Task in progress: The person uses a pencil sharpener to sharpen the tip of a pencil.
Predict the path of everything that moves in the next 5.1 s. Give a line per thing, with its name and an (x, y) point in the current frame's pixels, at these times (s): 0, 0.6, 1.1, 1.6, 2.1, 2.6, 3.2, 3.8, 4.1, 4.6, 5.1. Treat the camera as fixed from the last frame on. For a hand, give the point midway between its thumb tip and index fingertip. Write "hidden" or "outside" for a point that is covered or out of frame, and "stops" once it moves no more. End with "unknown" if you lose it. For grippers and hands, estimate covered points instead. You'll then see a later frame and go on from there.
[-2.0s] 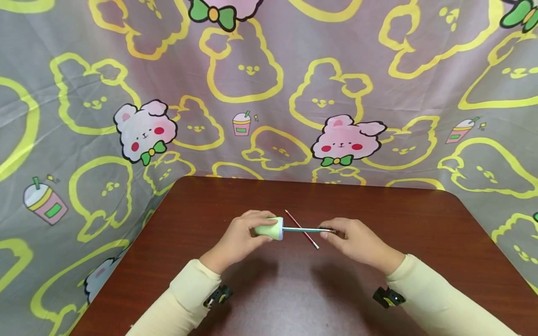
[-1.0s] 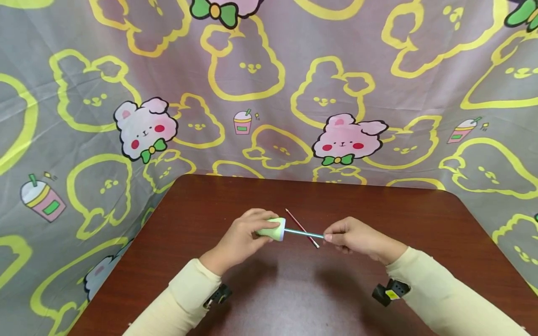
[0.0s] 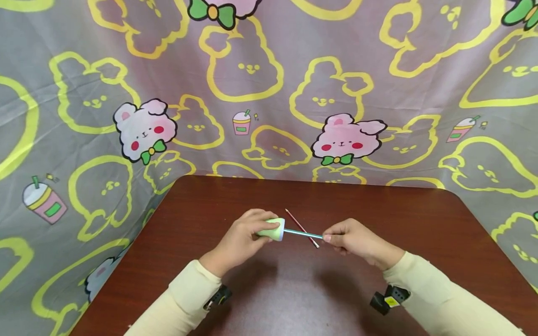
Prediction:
right hand: (322, 242) (321, 226) (323, 231) (322, 237) (324, 230) (324, 246) (323, 230) (320, 243) (318, 240) (324, 232) (321, 240)

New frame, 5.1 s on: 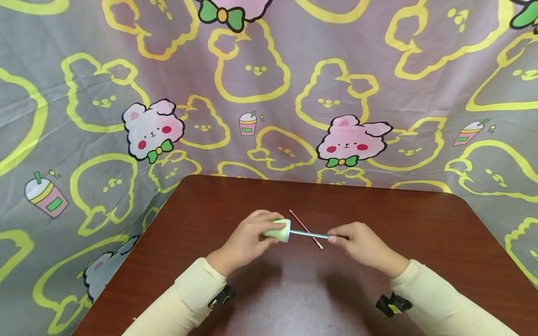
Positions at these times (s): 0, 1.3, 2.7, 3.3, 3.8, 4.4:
right hand: (326, 241) (327, 240) (327, 243) (329, 228) (328, 240) (327, 226)

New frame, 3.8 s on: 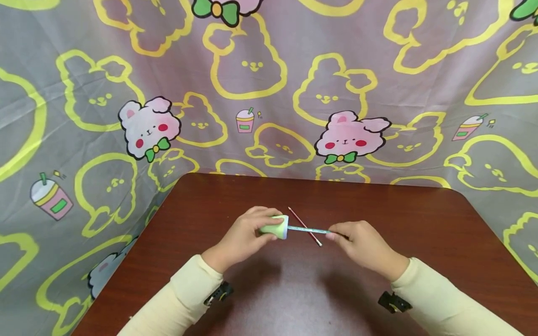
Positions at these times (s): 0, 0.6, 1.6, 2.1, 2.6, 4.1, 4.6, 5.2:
right hand: (325, 239) (325, 224) (325, 234) (325, 228) (324, 241) (324, 225) (324, 232) (324, 220)

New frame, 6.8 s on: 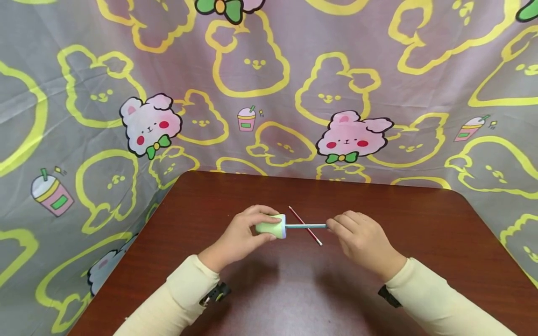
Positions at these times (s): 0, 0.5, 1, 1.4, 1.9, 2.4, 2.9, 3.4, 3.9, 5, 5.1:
blue pencil: (309, 226) (313, 229) (309, 220) (311, 229) (317, 237) (314, 227) (314, 238) (310, 228) (311, 234) (314, 234) (315, 237)
right hand: (328, 224) (326, 234) (323, 222) (328, 229) (331, 244) (334, 225) (330, 249) (325, 229) (324, 236) (326, 235) (325, 240)

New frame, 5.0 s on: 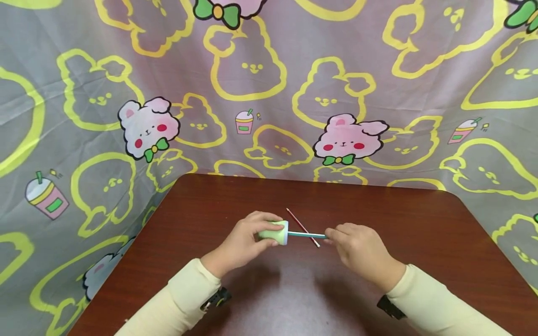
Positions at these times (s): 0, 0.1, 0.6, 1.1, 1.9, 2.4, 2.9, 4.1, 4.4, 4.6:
light green pencil sharpener: (273, 232) (274, 234) (273, 230) (271, 228) (276, 229) (270, 225) (268, 225) (260, 223) stops
blue pencil: (311, 235) (312, 239) (310, 235) (308, 230) (311, 232) (310, 230) (311, 230) (315, 224) (318, 221) (320, 219)
left hand: (281, 236) (281, 238) (280, 236) (278, 233) (282, 236) (276, 232) (275, 231) (266, 227) stops
right hand: (323, 237) (322, 241) (320, 241) (325, 229) (327, 234) (329, 234) (332, 234) (336, 236) stops

